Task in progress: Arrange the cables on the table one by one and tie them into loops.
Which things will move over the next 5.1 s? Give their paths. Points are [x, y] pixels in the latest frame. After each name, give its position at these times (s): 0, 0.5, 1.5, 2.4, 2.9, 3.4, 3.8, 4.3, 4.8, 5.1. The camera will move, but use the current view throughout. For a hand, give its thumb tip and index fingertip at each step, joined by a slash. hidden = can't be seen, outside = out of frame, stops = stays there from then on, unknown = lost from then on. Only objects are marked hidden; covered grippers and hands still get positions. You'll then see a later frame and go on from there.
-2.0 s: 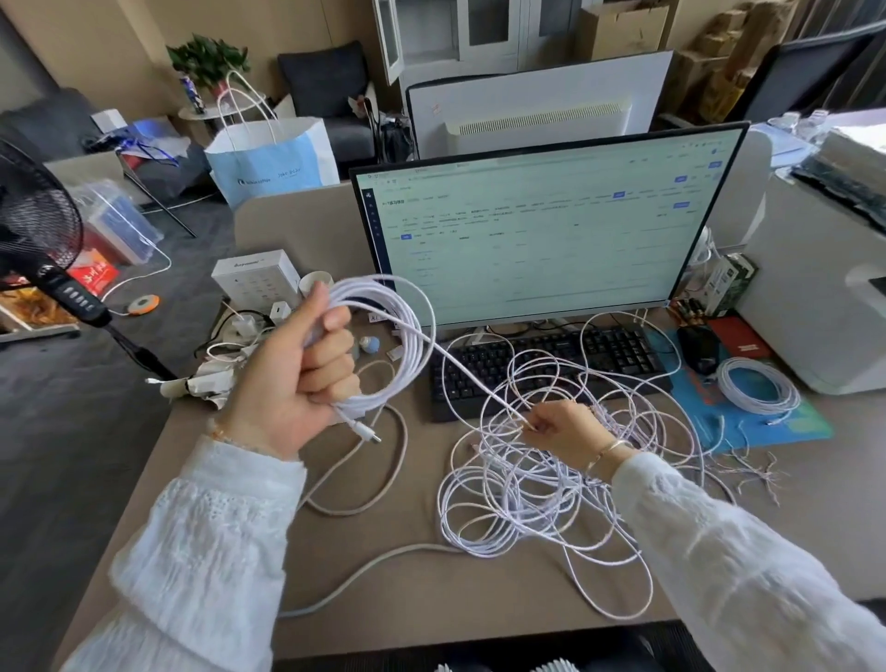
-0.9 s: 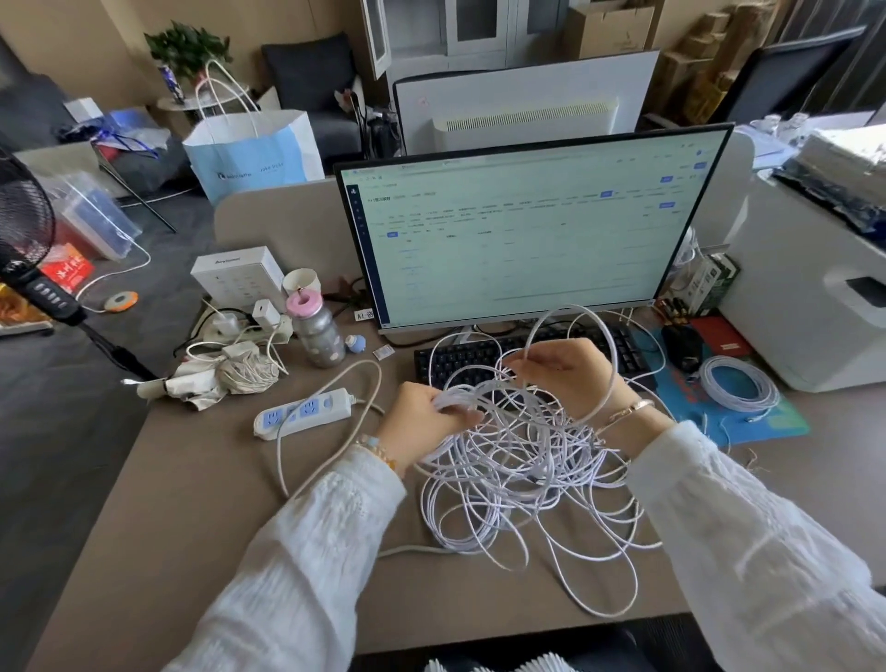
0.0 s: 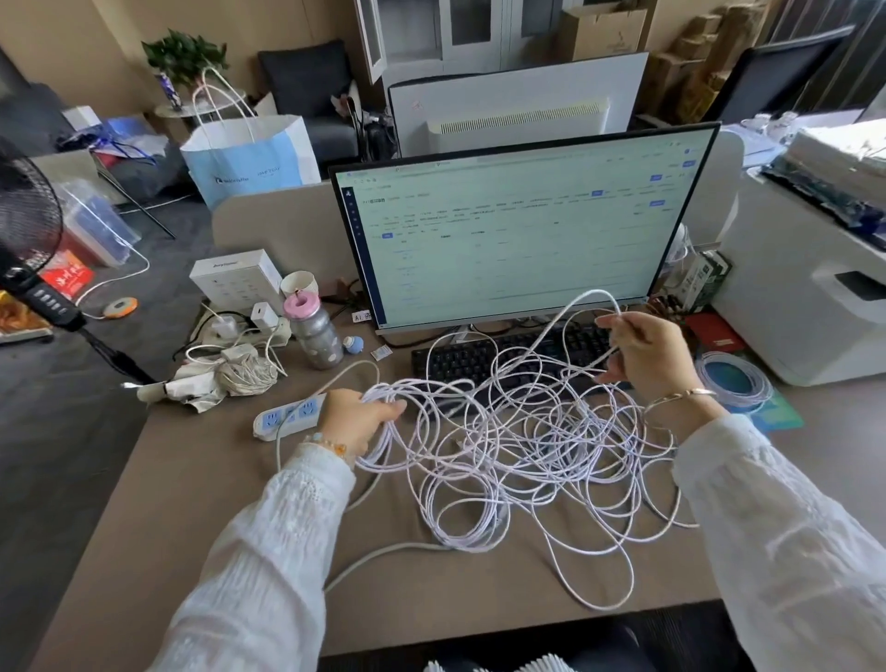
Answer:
long white cable: [422, 423] [396, 409] [342, 354] [469, 435] [474, 468] [470, 443] [367, 342] [335, 322] [416, 351] [429, 413]
left hand: [405, 400]/[377, 406] [391, 384]/[359, 390] [329, 316]/[314, 354] [464, 364]/[454, 413] [464, 401]/[446, 433] [447, 379]/[437, 425] [312, 277]/[305, 319] [280, 269]/[295, 313] [403, 305]/[404, 372] [442, 336]/[429, 393]
right hand: [620, 323]/[599, 324] [615, 341]/[594, 347] [448, 419]/[446, 425] [473, 394]/[473, 369] [479, 372]/[494, 379] [477, 410]/[489, 430] [494, 441]/[496, 444] [496, 413]/[498, 425] [428, 400]/[424, 407] [438, 371]/[453, 367]

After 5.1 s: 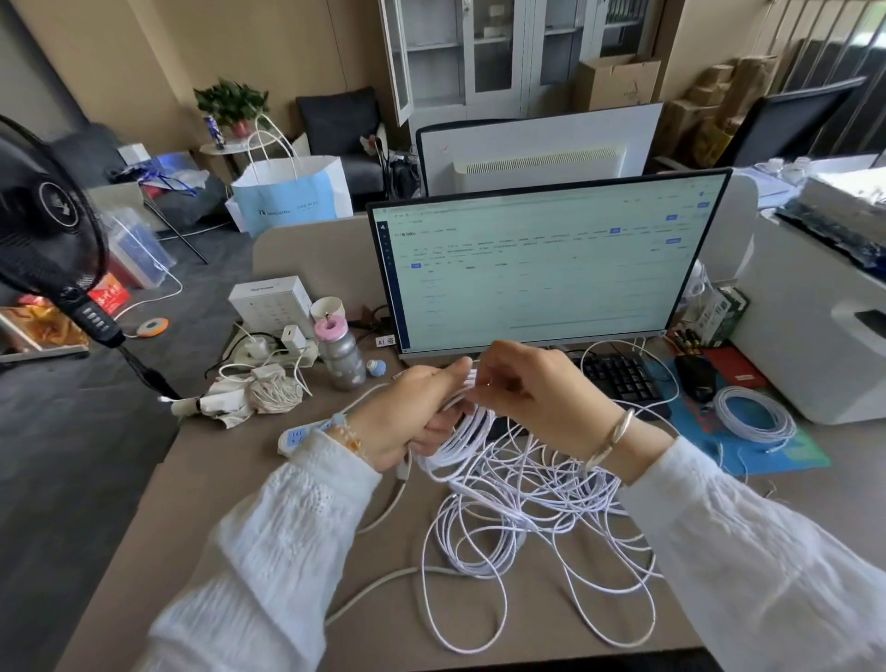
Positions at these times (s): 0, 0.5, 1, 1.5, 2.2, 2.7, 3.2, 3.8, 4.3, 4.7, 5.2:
long white cable: [457, 430] [461, 447] [485, 413] [497, 423] [506, 422] [500, 401] [425, 343] [360, 328] [401, 348] [472, 422] [504, 442]
left hand: [471, 358]/[458, 411] [475, 375]/[444, 408] [467, 351]/[443, 384] [474, 378]/[465, 412] [474, 356]/[470, 408] [454, 347]/[452, 408] [368, 287]/[368, 338] [308, 277]/[318, 327] [383, 300]/[368, 343] [467, 363]/[441, 400] [484, 365]/[465, 409]
right hand: [467, 390]/[481, 387] [515, 349]/[525, 354] [485, 398]/[474, 399] [505, 341]/[521, 395] [508, 339]/[528, 387] [551, 324]/[533, 387] [496, 412]/[495, 450] [535, 404]/[521, 397] [463, 396]/[458, 410] [486, 336]/[477, 352] [514, 356]/[496, 386]

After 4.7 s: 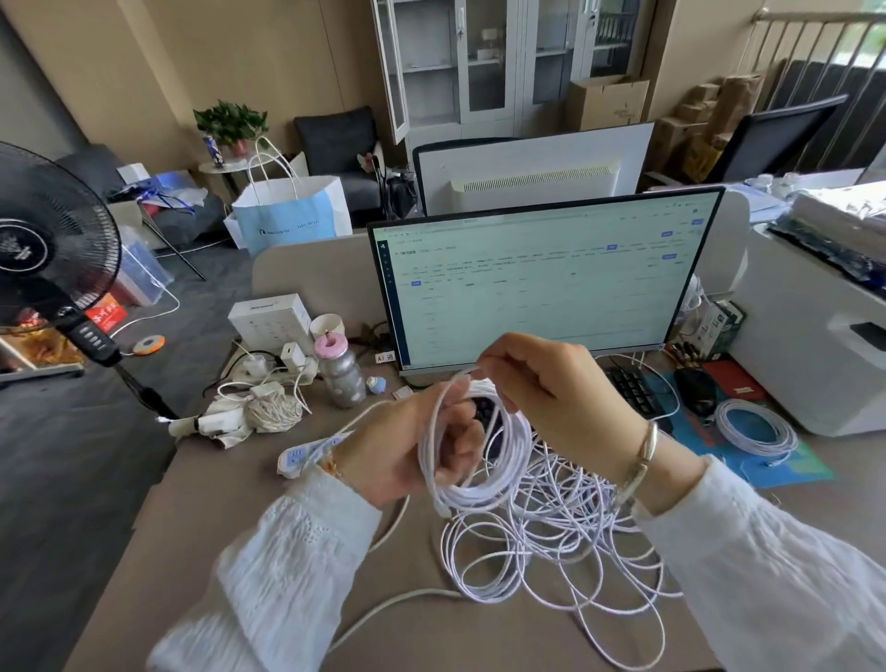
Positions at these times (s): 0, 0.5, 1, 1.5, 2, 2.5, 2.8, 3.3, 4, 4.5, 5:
long white cable: [478, 443] [510, 464] [464, 414] [380, 358] [459, 402] [480, 454] [473, 430] [445, 405] [363, 363] [420, 388] [427, 364]
left hand: [471, 384]/[446, 422] [488, 385]/[470, 430] [439, 340]/[415, 382] [337, 303]/[337, 347] [437, 342]/[415, 388] [486, 377]/[485, 425] [475, 362]/[443, 400] [432, 335]/[407, 377] [327, 306]/[323, 344] [400, 332]/[389, 369] [419, 315]/[392, 344]
right hand: [490, 357]/[481, 373] [518, 376]/[500, 406] [518, 419]/[504, 447] [544, 448]/[546, 447] [479, 435]/[465, 442] [490, 413]/[493, 411] [516, 389]/[514, 391] [498, 437]/[501, 428] [563, 415]/[569, 423] [520, 402]/[520, 415] [524, 393]/[509, 396]

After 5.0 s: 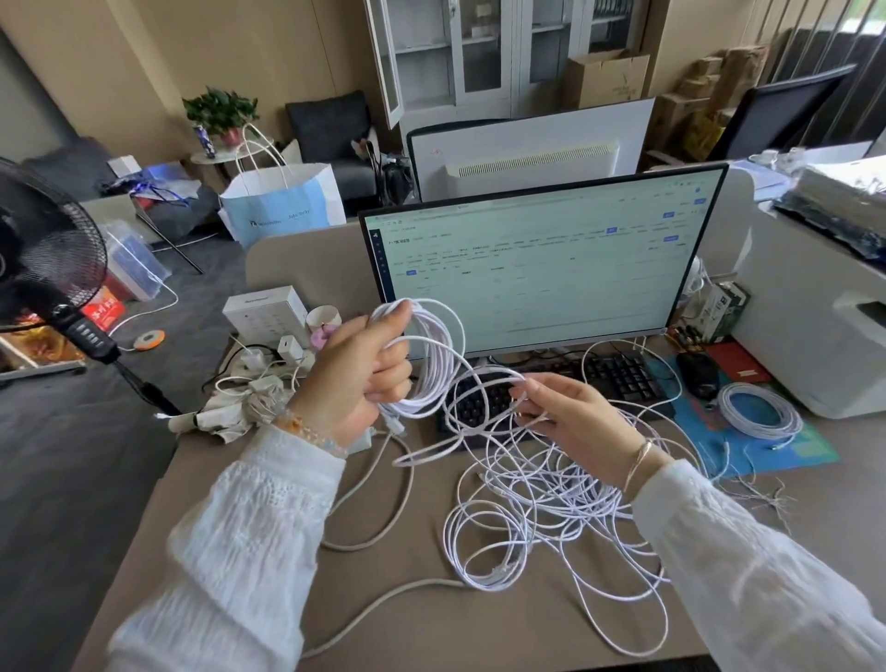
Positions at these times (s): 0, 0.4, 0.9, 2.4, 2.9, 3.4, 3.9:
long white cable: [421, 358] [431, 350] [363, 321] [417, 390] [453, 421] [467, 428] [455, 402]
left hand: [411, 307]/[383, 338] [422, 293]/[394, 328] [335, 263]/[321, 301] [392, 321]/[398, 361] [424, 339]/[413, 391] [442, 353]/[433, 403] [405, 332]/[393, 381]
right hand: [522, 384]/[506, 387] [513, 461]/[499, 432] [527, 446]/[530, 450] [495, 329]/[471, 335] [467, 394]/[466, 407] [480, 346]/[486, 390] [500, 351]/[460, 409]

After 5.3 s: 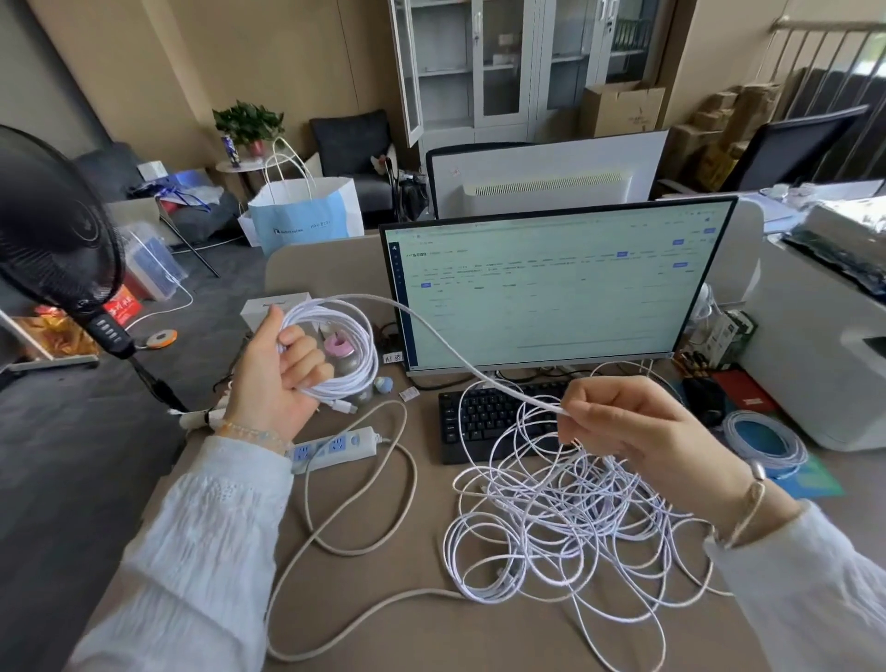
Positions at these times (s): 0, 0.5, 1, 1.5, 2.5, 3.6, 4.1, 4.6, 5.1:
long white cable: [332, 349] [466, 431] [476, 428] [498, 456] [351, 343] [487, 423] [467, 431] [471, 438] [481, 441]
left hand: [278, 303]/[285, 344] [463, 353]/[446, 408] [459, 354]/[430, 399] [500, 376]/[463, 418] [306, 293]/[307, 327] [471, 349]/[454, 385] [447, 362]/[429, 395] [454, 373]/[435, 407] [462, 372]/[443, 409]
right hand: [572, 404]/[568, 445] [485, 402]/[484, 406] [545, 402]/[541, 406] [514, 438]/[507, 372] [562, 439]/[557, 443] [474, 401]/[477, 338] [503, 401]/[506, 418] [503, 364]/[502, 381] [518, 352]/[518, 372]

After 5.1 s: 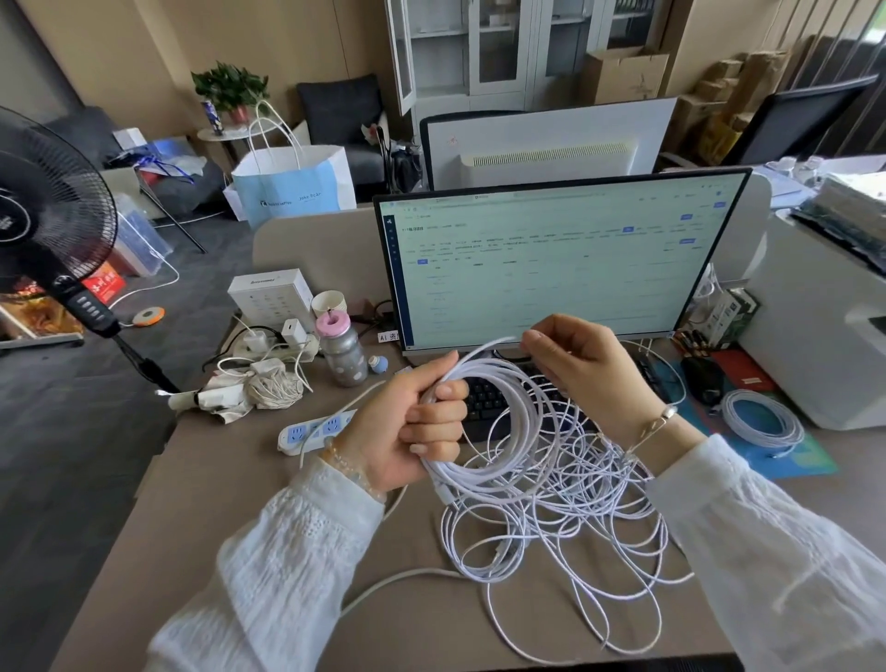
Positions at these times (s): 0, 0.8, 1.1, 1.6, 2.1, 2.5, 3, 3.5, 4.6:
long white cable: [485, 427] [491, 421] [508, 432] [511, 427] [526, 473] [494, 414] [434, 379] [357, 351] [449, 415]
left hand: [465, 354]/[445, 394] [464, 345]/[457, 393] [473, 354]/[462, 408] [470, 357]/[477, 426] [494, 377]/[510, 447] [446, 338]/[446, 391] [413, 315]/[387, 354] [344, 302]/[341, 327] [460, 326]/[435, 371]
right hand: [523, 333]/[523, 353] [494, 432]/[476, 389] [535, 344]/[502, 411] [529, 317]/[547, 398] [489, 361]/[546, 418] [541, 335]/[496, 397] [515, 409]/[515, 434] [526, 435]/[524, 433] [525, 401]/[538, 416]

